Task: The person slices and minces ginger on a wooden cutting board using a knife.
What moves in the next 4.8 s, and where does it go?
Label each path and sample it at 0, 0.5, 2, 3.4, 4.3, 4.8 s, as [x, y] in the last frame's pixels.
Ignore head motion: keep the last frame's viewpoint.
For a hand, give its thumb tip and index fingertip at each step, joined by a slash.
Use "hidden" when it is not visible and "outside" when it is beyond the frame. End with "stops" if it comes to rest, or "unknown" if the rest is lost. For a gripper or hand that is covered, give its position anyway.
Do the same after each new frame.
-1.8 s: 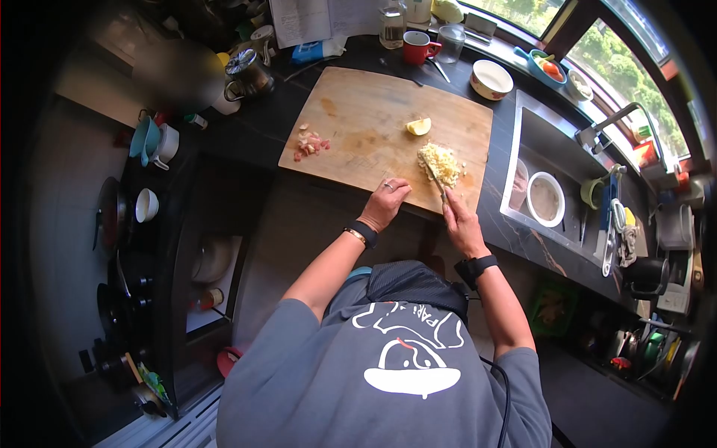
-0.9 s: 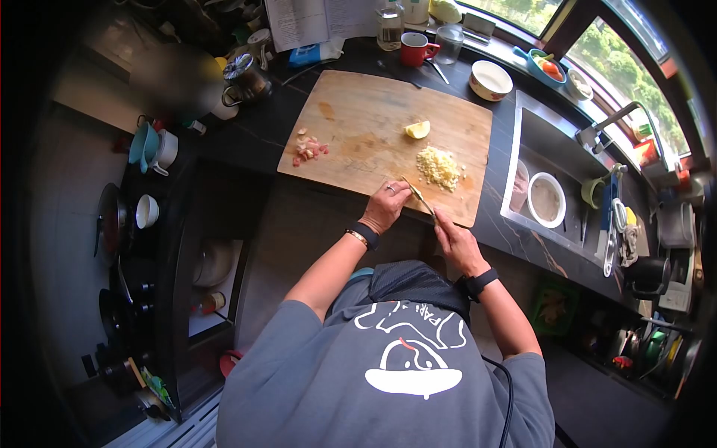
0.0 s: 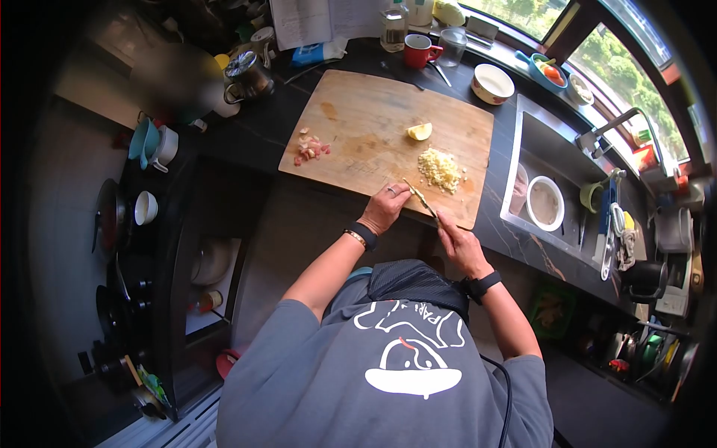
kitchen knife: [430, 209] [432, 212] [452, 213] [438, 215] [436, 203] [437, 204]
right hand: [441, 232]/[439, 209] [444, 231]/[440, 213] [459, 236]/[459, 217] [452, 236]/[448, 216] [446, 222]/[445, 203] [446, 226]/[445, 203]

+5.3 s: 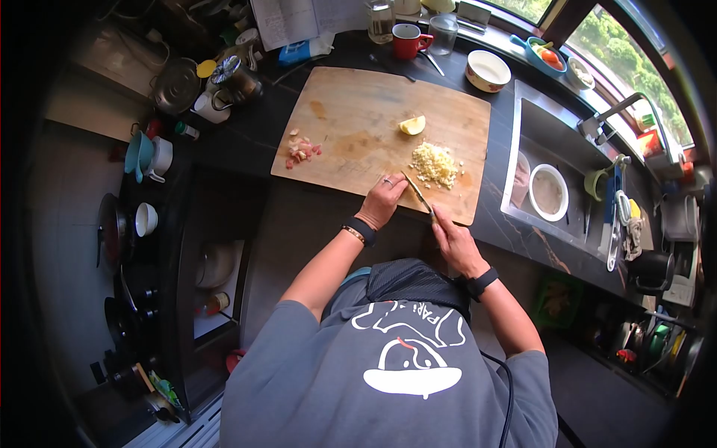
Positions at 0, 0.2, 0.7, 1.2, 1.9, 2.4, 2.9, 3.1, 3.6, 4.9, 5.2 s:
kitchen knife: [426, 203] [422, 201] [434, 209] [424, 202] [426, 202] [424, 201] [432, 211] [426, 209] [442, 202] [453, 212] [450, 203]
left hand: [399, 189]/[405, 183] [395, 191]/[405, 183] [395, 190]/[404, 182] [392, 189]/[402, 183] [404, 188]/[405, 183] [404, 187]/[406, 184] [401, 189]/[404, 184] [402, 186]/[404, 183] [413, 181]/[412, 177] [414, 139]/[415, 119] [410, 131]/[409, 119]
right hand: [435, 228]/[434, 205] [430, 224]/[431, 201] [442, 232]/[442, 210] [432, 225]/[433, 201] [432, 224]/[433, 201] [430, 221]/[431, 200] [442, 235]/[443, 212] [434, 230]/[434, 209] [450, 223]/[450, 202] [472, 228]/[470, 214] [468, 220]/[466, 209]

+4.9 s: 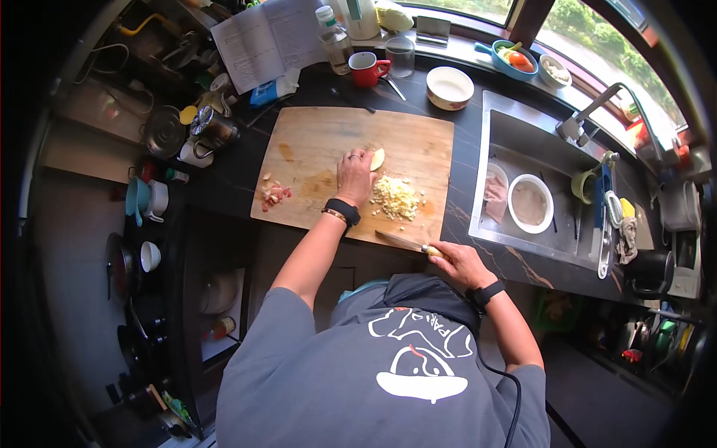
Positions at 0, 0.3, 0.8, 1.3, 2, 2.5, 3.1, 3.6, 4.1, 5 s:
kitchen knife: [412, 244] [410, 235] [402, 226] [401, 225] [402, 222] [392, 222] [388, 228] [402, 227] [403, 233] [406, 222]
ginger slice cut into strips: [376, 159] [374, 154] [382, 160] [386, 156] [371, 154] [357, 153] [365, 226] [376, 219] [370, 218] [379, 222]
left hand: [374, 173]/[372, 153] [371, 165]/[369, 153] [374, 168]/[375, 163] [383, 164]/[380, 161] [375, 156]/[376, 155] [352, 160]/[349, 155] [357, 225]/[361, 219] [367, 222]/[371, 214] [367, 227]/[368, 216] [382, 227]/[377, 215]
right hand: [433, 258]/[431, 244] [428, 251]/[428, 239] [416, 242]/[421, 233] [416, 241]/[421, 231] [417, 240]/[421, 230] [409, 240]/[415, 233] [399, 248]/[407, 240] [415, 244]/[421, 238] [414, 251]/[411, 230] [418, 241]/[415, 220]

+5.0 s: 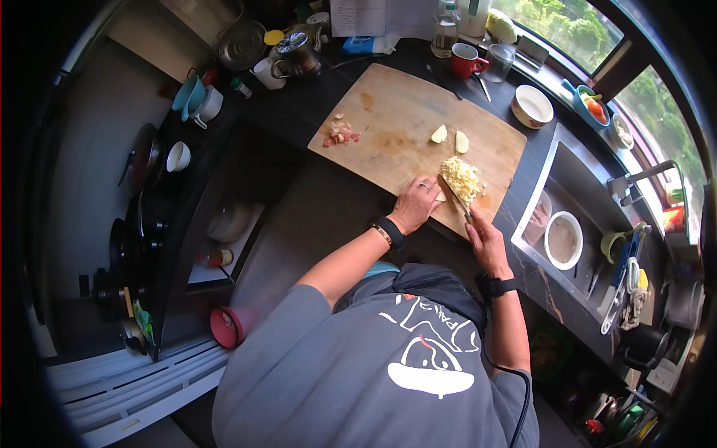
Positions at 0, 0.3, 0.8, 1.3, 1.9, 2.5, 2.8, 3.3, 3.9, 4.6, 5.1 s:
kitchen knife: [463, 206] [456, 203] [458, 205] [453, 211] [445, 198] [460, 214] [446, 203] [451, 214] [446, 204] [459, 232] [446, 209]
right hand: [468, 227]/[471, 208] [460, 227]/[462, 205] [463, 226]/[466, 207] [457, 234]/[459, 212] [450, 226]/[452, 204] [469, 250]/[472, 226] [453, 234]/[456, 211] [461, 247]/[463, 225] [454, 237]/[455, 213] [469, 264]/[470, 241] [454, 236]/[455, 214]

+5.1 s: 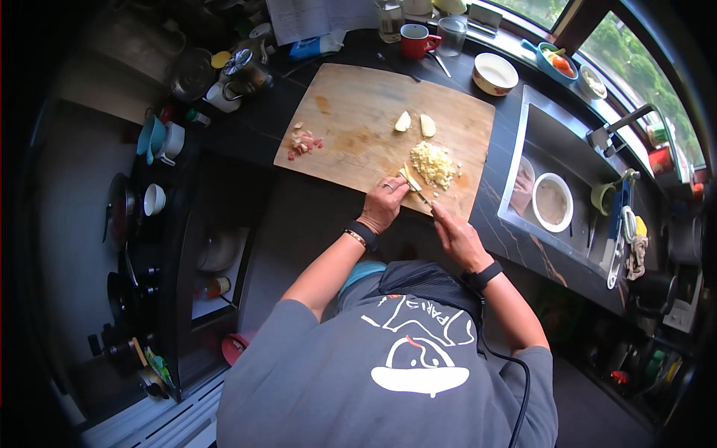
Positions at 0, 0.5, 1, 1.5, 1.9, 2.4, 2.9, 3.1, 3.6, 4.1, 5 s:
kitchen knife: [423, 198] [433, 211] [428, 201] [418, 198] [448, 225] [418, 196] [435, 218] [451, 229] [418, 196] [426, 207] [464, 199]
right hand: [437, 224]/[434, 202] [446, 239]/[443, 215] [441, 229]/[438, 205] [429, 220]/[426, 197] [463, 253]/[459, 229] [431, 221]/[426, 199] [450, 245]/[447, 221] [464, 257]/[462, 233] [433, 222]/[428, 201] [439, 229]/[436, 208] [472, 225]/[475, 204]

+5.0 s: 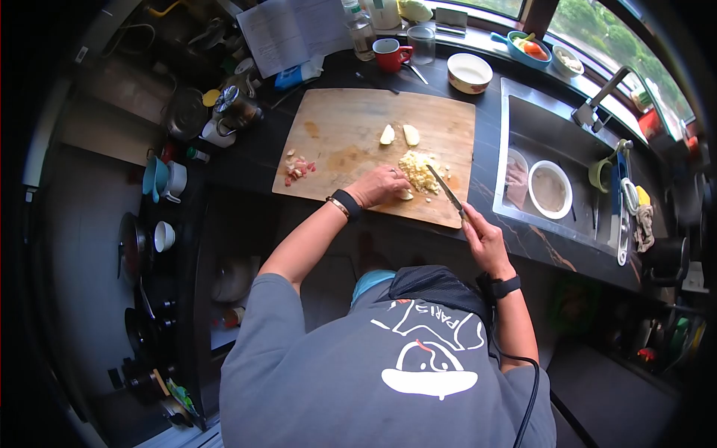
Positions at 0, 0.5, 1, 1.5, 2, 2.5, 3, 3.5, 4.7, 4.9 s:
kitchen knife: [454, 199] [438, 207] [425, 199] [422, 196] [430, 185] [440, 192] [454, 195] [451, 209] [435, 206] [418, 204]
ginger slice cut into strips: [404, 194] [405, 191] [393, 191] [392, 191] [382, 199] [385, 197] [388, 194] [390, 192] [395, 186] [395, 186]
left hand: [400, 194]/[406, 188] [406, 202]/[404, 194] [395, 204]/[389, 192] [394, 202]/[390, 192] [434, 177]/[399, 149] [424, 173]/[393, 143] [418, 165]/[382, 142] [394, 197]/[388, 189] [396, 195]/[396, 190] [397, 195]/[397, 190]
right hand: [465, 224]/[464, 202] [450, 227]/[446, 206] [436, 218]/[433, 201] [430, 217]/[430, 196] [442, 200]/[435, 189] [446, 211]/[447, 190] [472, 218]/[475, 200] [466, 226]/[468, 217] [446, 221]/[442, 203] [436, 229]/[426, 205]

